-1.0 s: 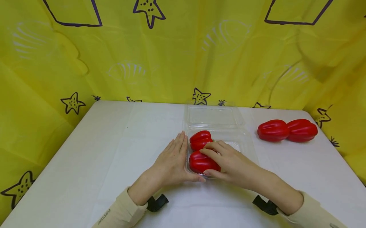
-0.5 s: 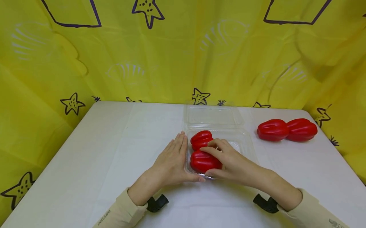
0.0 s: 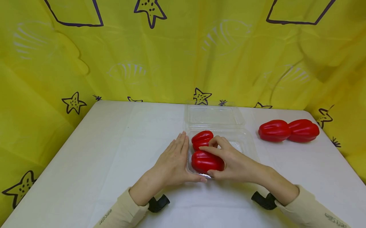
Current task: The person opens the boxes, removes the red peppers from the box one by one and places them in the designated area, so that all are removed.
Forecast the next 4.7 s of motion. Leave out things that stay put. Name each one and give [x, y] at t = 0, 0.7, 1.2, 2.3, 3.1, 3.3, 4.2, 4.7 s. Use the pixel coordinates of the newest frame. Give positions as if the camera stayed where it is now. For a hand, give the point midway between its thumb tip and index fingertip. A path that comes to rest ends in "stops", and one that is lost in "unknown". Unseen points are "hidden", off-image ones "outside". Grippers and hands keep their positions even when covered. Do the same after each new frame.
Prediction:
large red bell pepper: [208, 161] [208, 161] [212, 159] [221, 157] [235, 152] [238, 150] [249, 144] [260, 141]
right hand: [207, 162] [208, 163] [214, 159] [221, 156] [233, 151] [236, 150] [250, 143] [258, 140]

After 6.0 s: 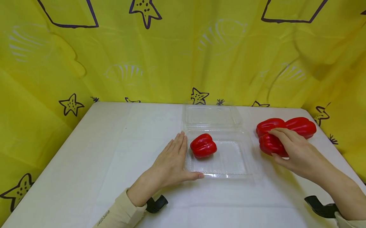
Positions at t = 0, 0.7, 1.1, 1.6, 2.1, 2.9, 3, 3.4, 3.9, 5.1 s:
right hand: [274, 147] [277, 150] [276, 150] [278, 149] [276, 146] [253, 142] [251, 142] [239, 142] [228, 144] [206, 151]

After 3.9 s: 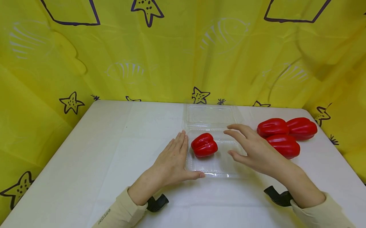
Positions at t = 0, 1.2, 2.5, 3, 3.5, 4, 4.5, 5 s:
small red bell pepper: [204, 145] [204, 145] [205, 147] [208, 146] [217, 143] [230, 138] [242, 135] [252, 134]
right hand: [230, 143] [207, 150] [202, 150] [206, 149] [215, 146] [229, 141] [241, 137] [252, 136]

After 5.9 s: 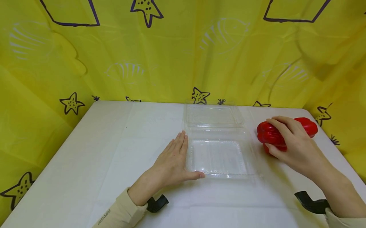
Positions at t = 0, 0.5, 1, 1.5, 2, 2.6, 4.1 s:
small red bell pepper: [271, 133] [280, 134] [293, 135] [303, 135] [313, 138] [315, 142] [310, 148]
right hand: [272, 135] [280, 134] [293, 134] [304, 131] [314, 132] [317, 144] [309, 151]

